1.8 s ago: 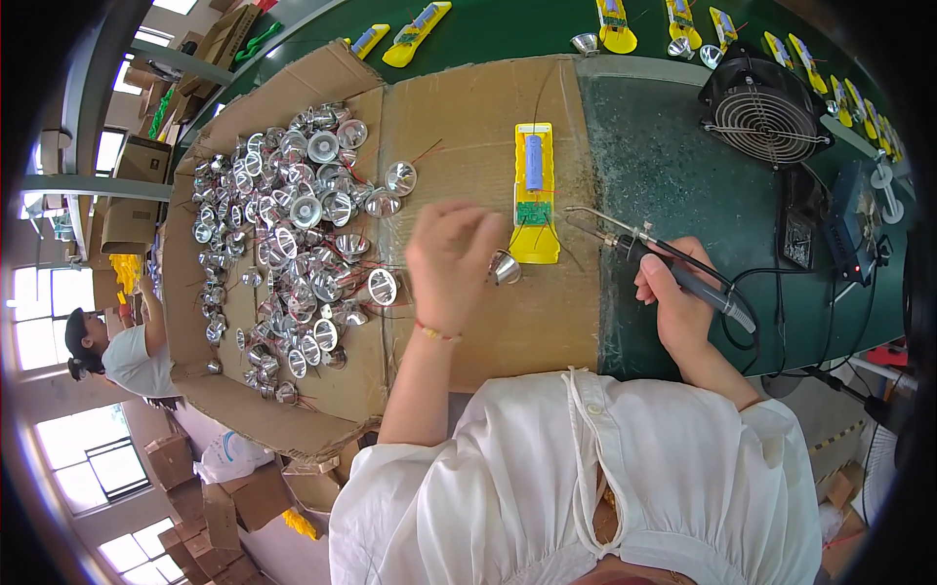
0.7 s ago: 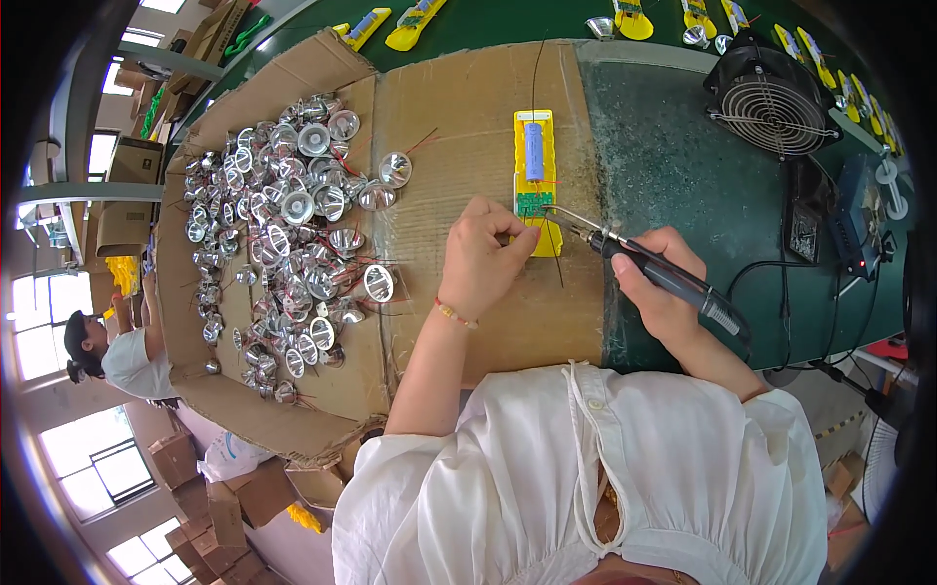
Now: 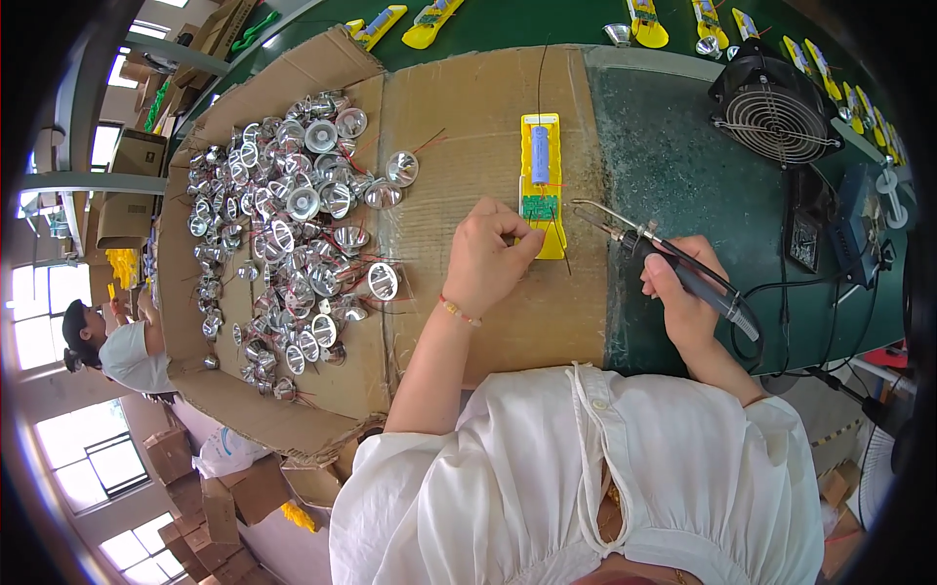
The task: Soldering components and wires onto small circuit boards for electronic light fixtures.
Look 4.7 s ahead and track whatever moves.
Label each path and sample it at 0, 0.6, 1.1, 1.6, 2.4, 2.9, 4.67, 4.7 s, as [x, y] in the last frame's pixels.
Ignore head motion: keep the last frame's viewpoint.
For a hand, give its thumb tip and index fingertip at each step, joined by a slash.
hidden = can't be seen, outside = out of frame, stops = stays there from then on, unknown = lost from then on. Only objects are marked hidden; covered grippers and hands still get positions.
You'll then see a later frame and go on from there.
soldering iron: [685, 272] [707, 258] [697, 259] [711, 251] [705, 268] [677, 279] stops
yellow housing with circuit board: [542, 186] [574, 115] [589, 2] stops
yellow housing with circuit board: [433, 19] [433, 19] [462, 10] [531, 193] stops
silver reflector with wires: hidden [561, 194] [551, 26] stops
silver reflector with wires: [401, 168] [401, 168] hidden hidden [486, 289] hidden hidden hidden
left hand: [537, 233]/[530, 236] [533, 157]/[527, 163] [451, 47]/[423, 33] [444, 136]/[415, 118] [484, 229]/[477, 232] [515, 238]/[513, 242] [529, 230]/[521, 238] [529, 230]/[521, 238]
right hand: [652, 256]/[660, 250] [682, 240]/[685, 242] [665, 241]/[673, 240] [675, 225]/[679, 229] [668, 248]/[675, 246] [629, 265]/[638, 256] [634, 257]/[642, 254] [637, 257]/[645, 253]

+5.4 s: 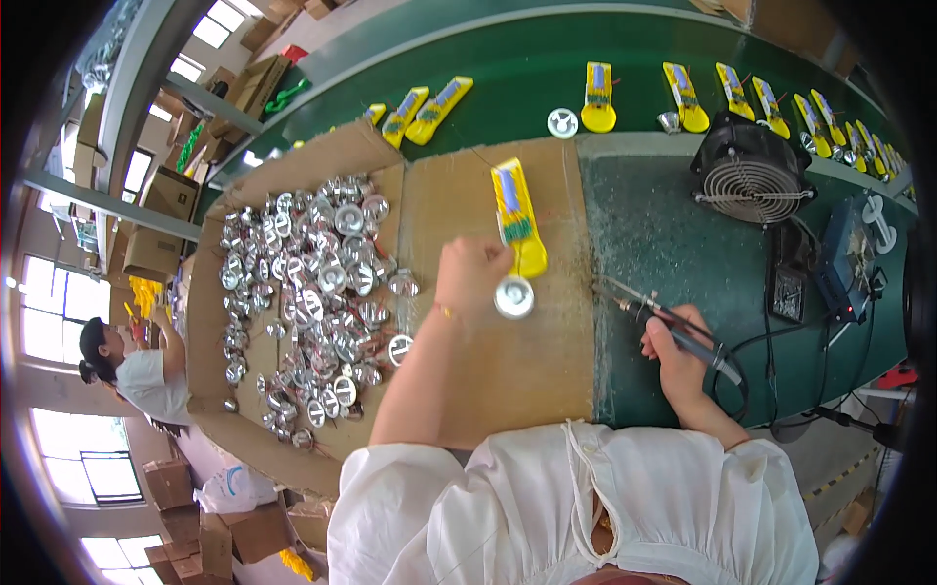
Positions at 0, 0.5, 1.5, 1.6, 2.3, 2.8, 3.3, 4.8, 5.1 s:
soldering iron: [681, 338] [671, 337] [684, 338] [687, 342] [655, 363] [638, 352] [636, 348] [650, 345] [634, 346]
yellow housing with circuit board: [517, 216] [583, 95] stops
yellow housing with circuit board: [439, 110] [446, 109] [518, 283] stops
silver reflector with wires: [514, 297] [516, 141] stops
silver reflector with wires: hidden hidden [419, 262] [422, 266] [500, 353] [504, 357] [508, 361] [515, 368] [514, 356]
left hand: [510, 245]/[504, 253] [436, 136]/[425, 143] [436, 275]/[428, 270] [433, 272]/[426, 270] [498, 321]/[497, 320] [512, 317]/[507, 322] [511, 314]/[506, 320] [512, 333]/[508, 314] [521, 337]/[517, 313]
right hand: [654, 319]/[660, 317] [643, 324]/[652, 324] [651, 321]/[658, 318] [652, 323]/[659, 321] [610, 343]/[620, 338] [591, 339]/[602, 334] [594, 333]/[603, 328] [609, 333]/[618, 327] [593, 335]/[602, 329]

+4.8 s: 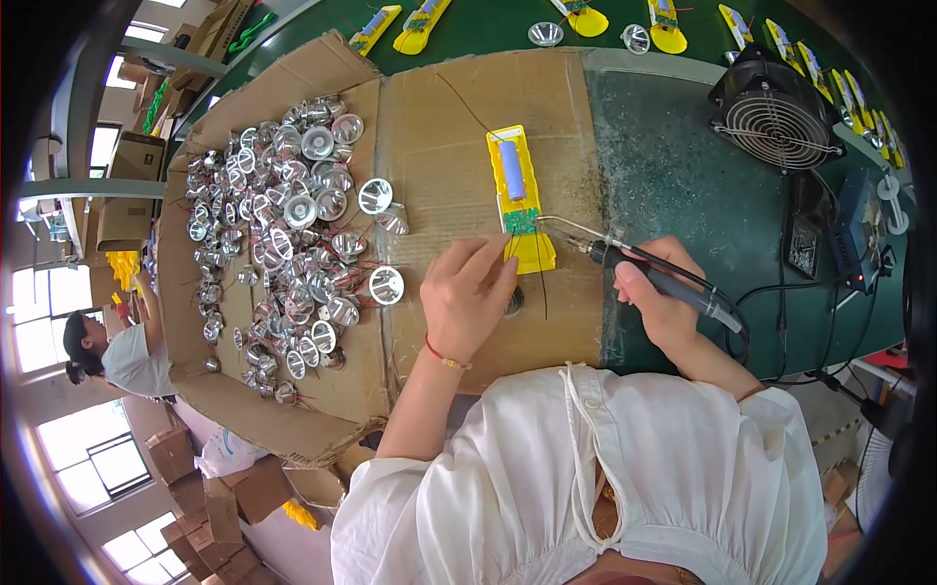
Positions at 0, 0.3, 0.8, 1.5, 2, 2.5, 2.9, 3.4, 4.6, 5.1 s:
soldering iron: [666, 281] [649, 280] [664, 267] [702, 266] [695, 283] [702, 262] [704, 277] [702, 272] [664, 305] [674, 298]
yellow housing with circuit board: [518, 199] [518, 199] [505, 205] [520, 132] [555, 5] stops
yellow housing with circuit board: [422, 23] [422, 23] [422, 23] [422, 23] [456, 17] [529, 216] stops
silver reflector with wires: [514, 300] [512, 289] [508, 267] [502, 231] [522, 35] stops
silver reflector with wires: [392, 219] [392, 219] [392, 219] [392, 219] [392, 219] [392, 219] [392, 219] [392, 219] hidden [508, 310]
left hand: [509, 260]/[505, 239] [519, 264]/[515, 237] [520, 262]/[513, 237] [506, 171]/[500, 176] [452, 57]/[438, 33] [416, 211]/[372, 199] [434, 186]/[421, 186] [406, 256]/[384, 273] [522, 262]/[513, 268] [521, 258]/[512, 266]
right hand: [621, 264]/[630, 257] [602, 265]/[612, 259] [630, 247]/[635, 244] [669, 243]/[672, 240] [657, 264]/[665, 260] [673, 241]/[676, 240] [670, 248]/[673, 247] [669, 245]/[673, 242] [615, 289]/[626, 281] [630, 281]/[639, 272]

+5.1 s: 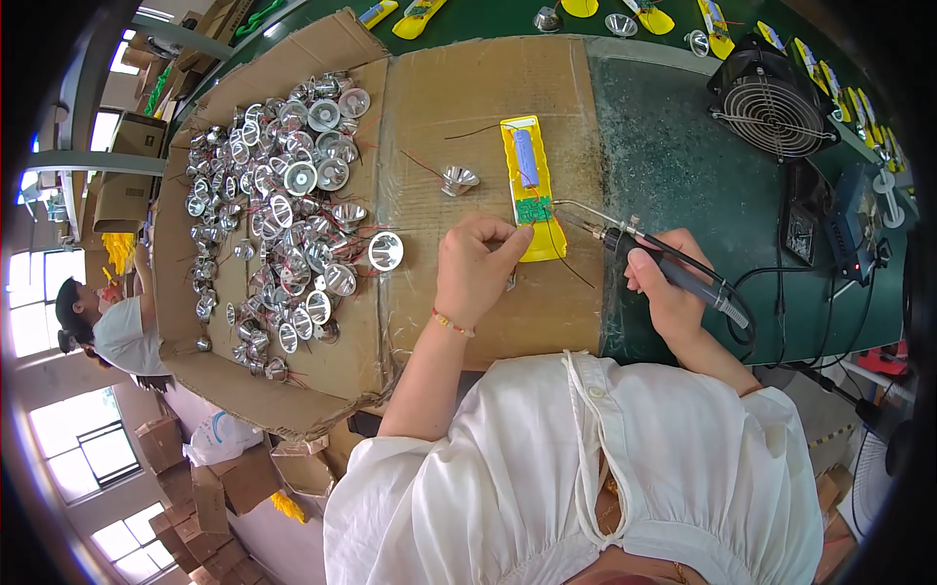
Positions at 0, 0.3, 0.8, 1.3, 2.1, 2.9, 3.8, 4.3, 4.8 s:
soldering iron: [676, 271] [667, 268] [665, 262] [701, 265] [699, 262] [711, 241] [675, 286] [670, 285] [664, 277]
yellow housing with circuit board: [531, 189] [531, 189] [531, 189] [534, 196] outside stops
yellow housing with circuit board: [419, 15] [419, 15] [419, 15] [419, 15] outside [535, 189] stops
silver reflector with wires: [509, 279] [514, 278] [510, 274] [539, 302] [553, 20] stops
silver reflector with wires: [458, 180] [458, 180] [458, 180] [458, 180] [458, 180] hidden hidden [511, 287] [512, 286]
left hand: [524, 229]/[514, 238] [525, 227]/[514, 237] [519, 224]/[510, 236] [510, 232]/[497, 226] [460, 29]/outside [466, 165]/[437, 169] [514, 231]/[510, 235] [520, 240]/[514, 241] [519, 237]/[515, 239]
right hand: [633, 251]/[641, 244] [620, 248]/[630, 244] [622, 242]/[629, 239] [662, 238]/[668, 238] [663, 233]/[674, 234] [678, 213]/[681, 218] [627, 263]/[637, 258] [618, 261]/[629, 257] unknown

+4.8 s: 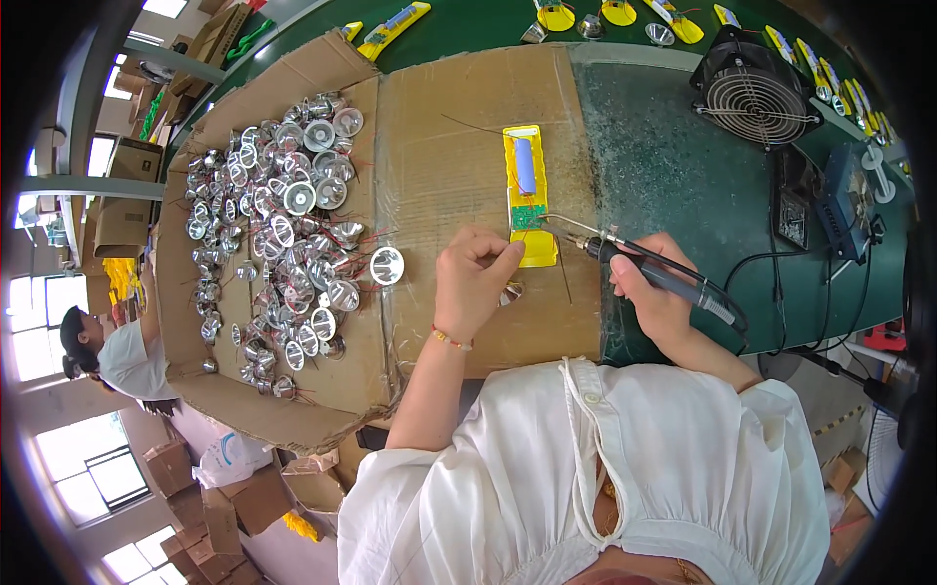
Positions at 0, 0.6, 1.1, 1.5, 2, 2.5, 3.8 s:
soldering iron: [659, 273] [652, 264] [681, 264] [698, 249] [683, 252] [686, 242] [682, 281]
yellow housing with circuit board: [529, 196] [529, 196] [529, 196] [529, 189] [558, 5] stops
yellow housing with circuit board: [392, 29] [392, 29] [392, 29] [392, 29] [422, 23] [479, 132] [520, 203]
silver reflector with wires: [511, 292] [507, 297] [507, 296] [522, 279] [523, 27] stops
left hand: [516, 244]/[512, 247] [521, 240]/[520, 246] [519, 241]/[518, 250] [504, 231]/[504, 239] [396, 43]/[391, 45] [490, 173]/[473, 186] [453, 253]/[449, 251]

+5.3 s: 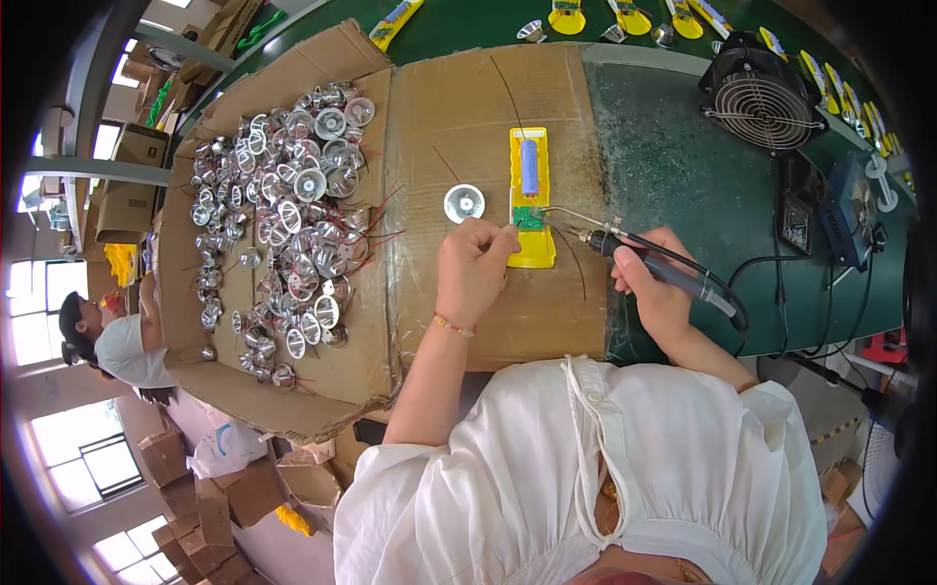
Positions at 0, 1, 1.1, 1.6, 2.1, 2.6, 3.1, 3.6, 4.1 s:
soldering iron: [662, 269] [668, 271] [665, 273] [652, 267] [665, 268] [667, 274] [659, 276] [683, 279] [708, 270]
right hand: [618, 249]/[627, 247] [623, 250]/[629, 247] [620, 252]/[626, 249] [606, 249]/[614, 249] [623, 249]/[631, 246] [626, 252]/[631, 250] [615, 258]/[623, 254] [640, 255]/[646, 251] [671, 241]/[673, 241]

